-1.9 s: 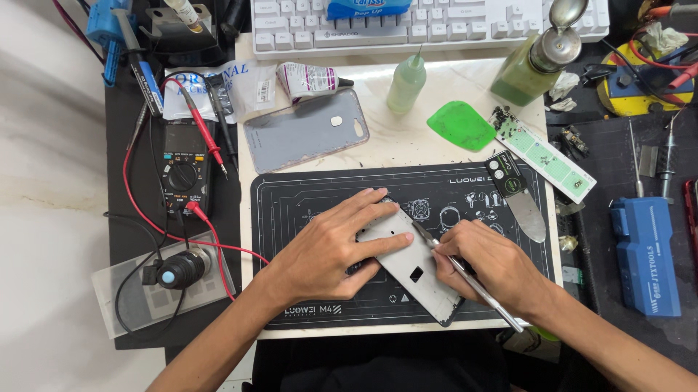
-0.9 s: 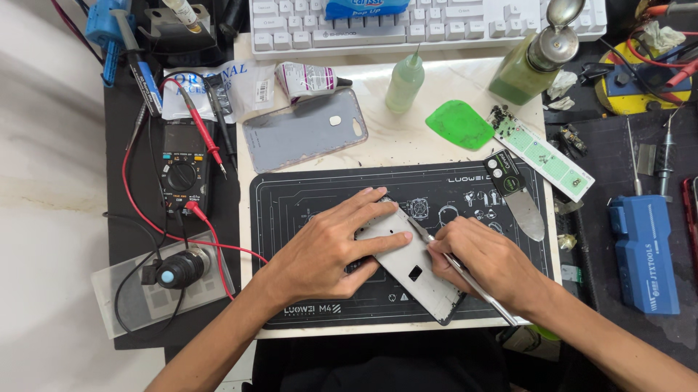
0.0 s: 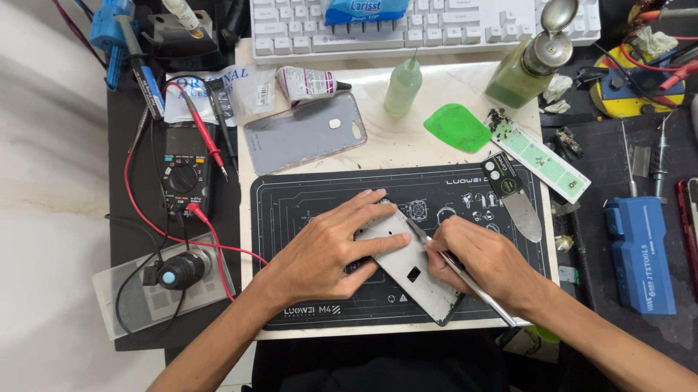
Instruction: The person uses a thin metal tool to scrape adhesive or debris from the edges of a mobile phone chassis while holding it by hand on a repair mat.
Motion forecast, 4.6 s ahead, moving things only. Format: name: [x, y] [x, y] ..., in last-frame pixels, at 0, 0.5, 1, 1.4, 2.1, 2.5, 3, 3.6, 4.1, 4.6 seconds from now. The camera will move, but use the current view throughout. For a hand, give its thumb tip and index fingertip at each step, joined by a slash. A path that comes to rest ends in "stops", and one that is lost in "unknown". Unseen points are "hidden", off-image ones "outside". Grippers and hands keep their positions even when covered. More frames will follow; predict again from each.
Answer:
thin metal scraping knife: [459, 271] [459, 269] [467, 265] [481, 272] [471, 275] [470, 274] [470, 270] [476, 268] [475, 272] [470, 270]
right hand: [427, 261]/[436, 251] [425, 261]/[436, 249] [431, 249]/[436, 236] [439, 251]/[446, 240] [431, 253]/[438, 240] [432, 260]/[435, 241] [431, 254]/[437, 239] [436, 248]/[443, 238] [433, 251]/[441, 237] [434, 254]/[435, 237]

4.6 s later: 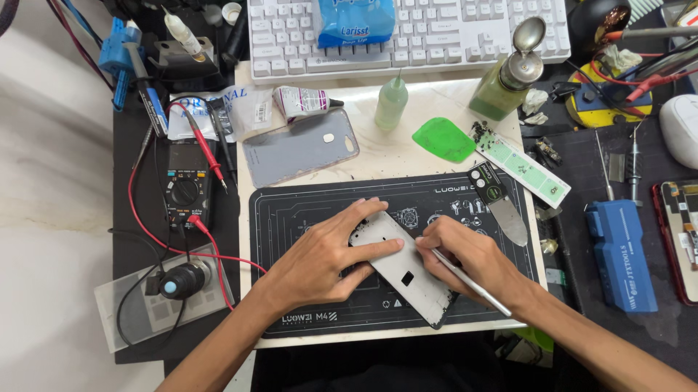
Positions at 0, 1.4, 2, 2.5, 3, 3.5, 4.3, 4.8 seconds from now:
gray phone chassis: [400, 268] [429, 264] [525, 246] [526, 253] [523, 257] [524, 258] [519, 259] [518, 261]
thin metal scraping knife: [459, 274] [481, 262] outside outside outside outside outside outside
white computer mouse: [683, 132] [683, 132] [684, 119] outside [689, 113] outside [697, 115] outside
left hand: [369, 272]/[404, 245] [395, 261]/[433, 241] [487, 244]/[530, 222] [483, 252]/[527, 229] [482, 256]/[525, 233] [483, 256]/[524, 238] [483, 254]/[520, 238] [478, 254]/[516, 235]
right hand: [425, 260]/[425, 244] [446, 257]/[443, 238] outside [695, 126]/outside [681, 126]/outside [691, 130]/outside [678, 131]/outside [672, 131]/outside

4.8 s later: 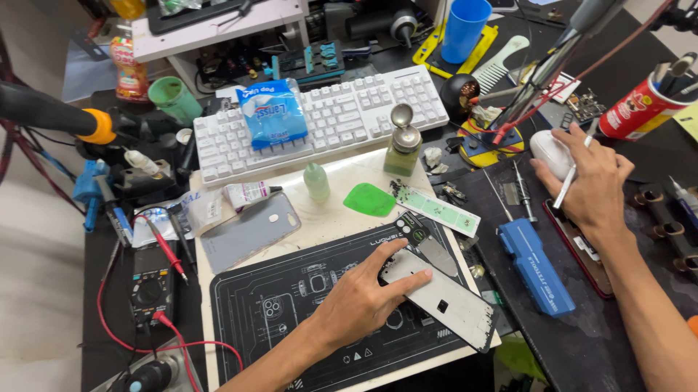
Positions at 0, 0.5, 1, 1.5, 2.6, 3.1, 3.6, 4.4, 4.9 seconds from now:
gray phone chassis: [436, 297] [399, 299] [367, 301] [358, 310] stops
thin metal scraping knife: [575, 167] [582, 173] [553, 215] [420, 297] [408, 312] [408, 311] [403, 308] [408, 311] [401, 308]
left hand: [406, 298]/[427, 275] [370, 300]/[390, 278] [339, 302]/[358, 281] [321, 309]/[350, 287] [330, 311]/[350, 290] stops
right hand: [534, 168]/[556, 142] [567, 149]/[565, 145] [531, 163]/[546, 159] [388, 290]/[393, 277] [380, 306]/[383, 293] stops

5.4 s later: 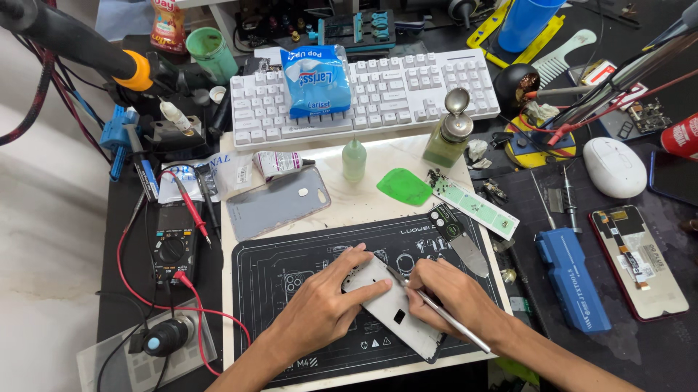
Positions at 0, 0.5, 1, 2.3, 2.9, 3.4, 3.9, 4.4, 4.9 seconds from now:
thin metal scraping knife: [438, 309] [438, 310] [438, 308] [443, 312] [446, 297] [456, 309] [444, 313] [446, 312] [439, 313]
right hand: [408, 297]/[417, 289] [407, 298]/[415, 289] [405, 299]/[415, 290] [407, 299]/[418, 293] [414, 284]/[419, 276] [427, 293]/[428, 280] [411, 302]/[418, 291] stops

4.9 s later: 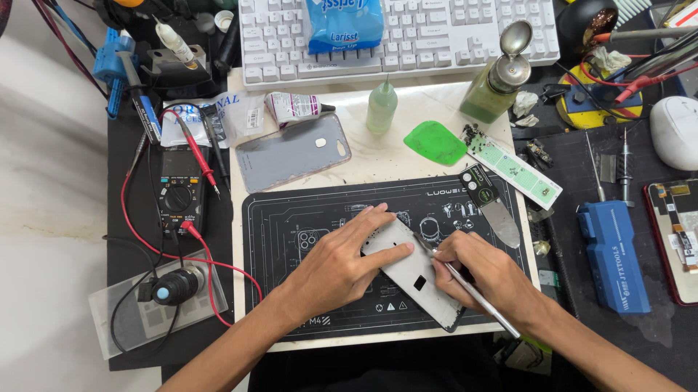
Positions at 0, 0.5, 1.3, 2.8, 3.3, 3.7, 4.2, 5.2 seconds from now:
thin metal scraping knife: [467, 285] [466, 285] [467, 285] [453, 274] [456, 275] [465, 273] [477, 287] [471, 288]
right hand: [435, 272]/[443, 260] [435, 272]/[445, 260] [435, 274]/[443, 263] [422, 262]/[432, 253] [421, 261]/[432, 251] [432, 259]/[437, 248] [437, 266]/[443, 256] [434, 273]/[440, 259]

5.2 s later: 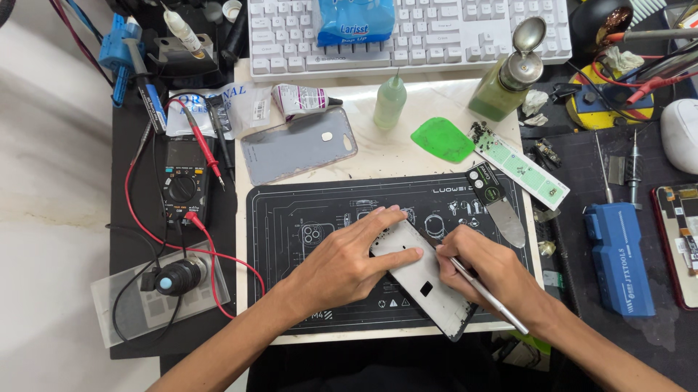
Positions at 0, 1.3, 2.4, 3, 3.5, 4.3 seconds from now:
thin metal scraping knife: [477, 285] [469, 277] [463, 275] [481, 295] [466, 282] [462, 277]

